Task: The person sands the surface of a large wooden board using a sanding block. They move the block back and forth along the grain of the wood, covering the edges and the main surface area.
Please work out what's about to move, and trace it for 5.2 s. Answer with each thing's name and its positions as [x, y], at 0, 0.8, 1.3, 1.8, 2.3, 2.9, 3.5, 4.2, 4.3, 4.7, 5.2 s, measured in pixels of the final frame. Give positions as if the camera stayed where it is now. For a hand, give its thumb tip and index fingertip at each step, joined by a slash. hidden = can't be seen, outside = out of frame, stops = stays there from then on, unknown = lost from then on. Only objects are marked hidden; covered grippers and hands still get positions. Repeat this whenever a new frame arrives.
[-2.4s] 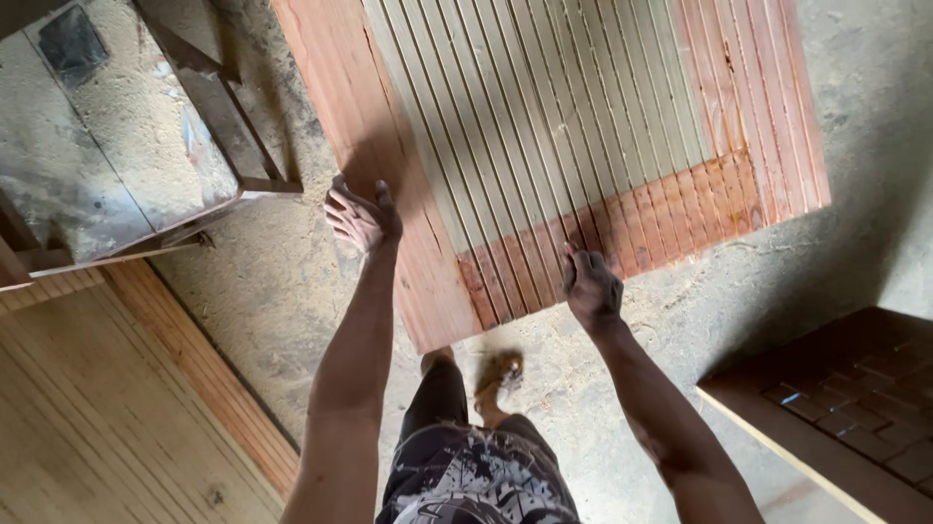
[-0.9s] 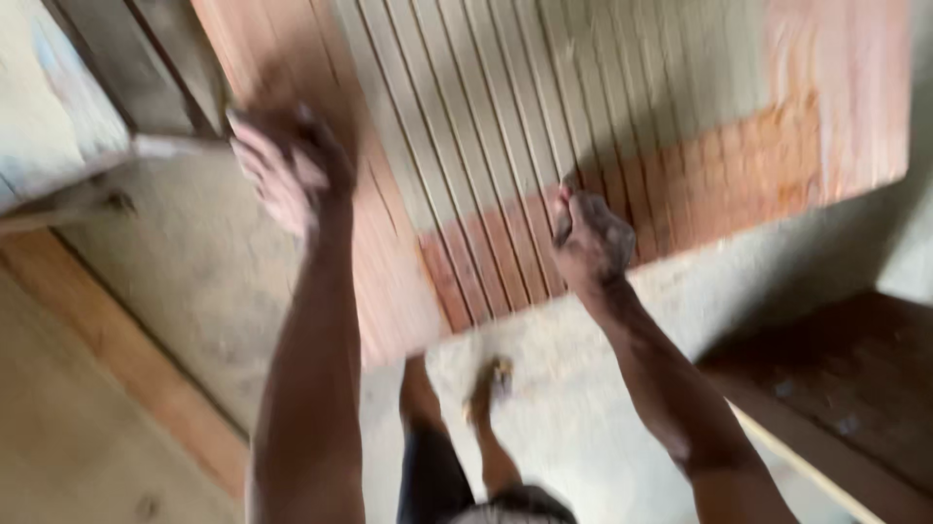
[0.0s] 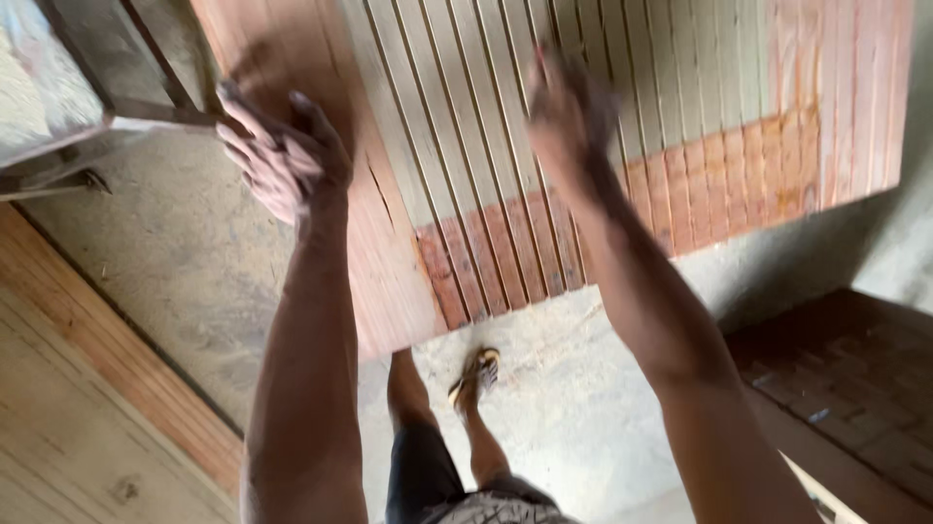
small reddish sanding block: [542, 67] [571, 283] [545, 222] outside [512, 88] outside outside outside outside outside hidden
left hand: [288, 109]/[224, 104] [287, 108]/[218, 103] [283, 112]/[212, 110] [274, 94]/[205, 90] outside outside outside outside outside outside unknown
right hand: [543, 87]/[544, 77] [564, 264]/[568, 259] [534, 184]/[539, 169] outside [513, 68]/[514, 61] outside outside outside outside outside unknown

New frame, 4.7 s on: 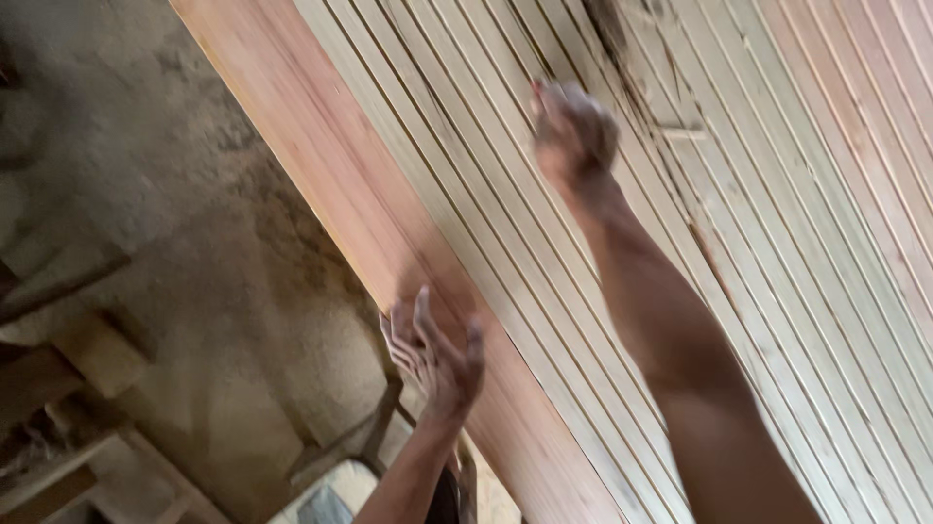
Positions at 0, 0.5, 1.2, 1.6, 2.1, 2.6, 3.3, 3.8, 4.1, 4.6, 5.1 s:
small reddish sanding block: [538, 100] [555, 136] [522, 63] outside outside outside outside outside outside outside outside
left hand: [466, 305]/[412, 280] outside outside outside outside outside outside outside outside outside outside
right hand: [554, 99]/[552, 100] [554, 134]/[556, 118] [522, 62]/[523, 58] outside outside outside outside outside outside outside outside

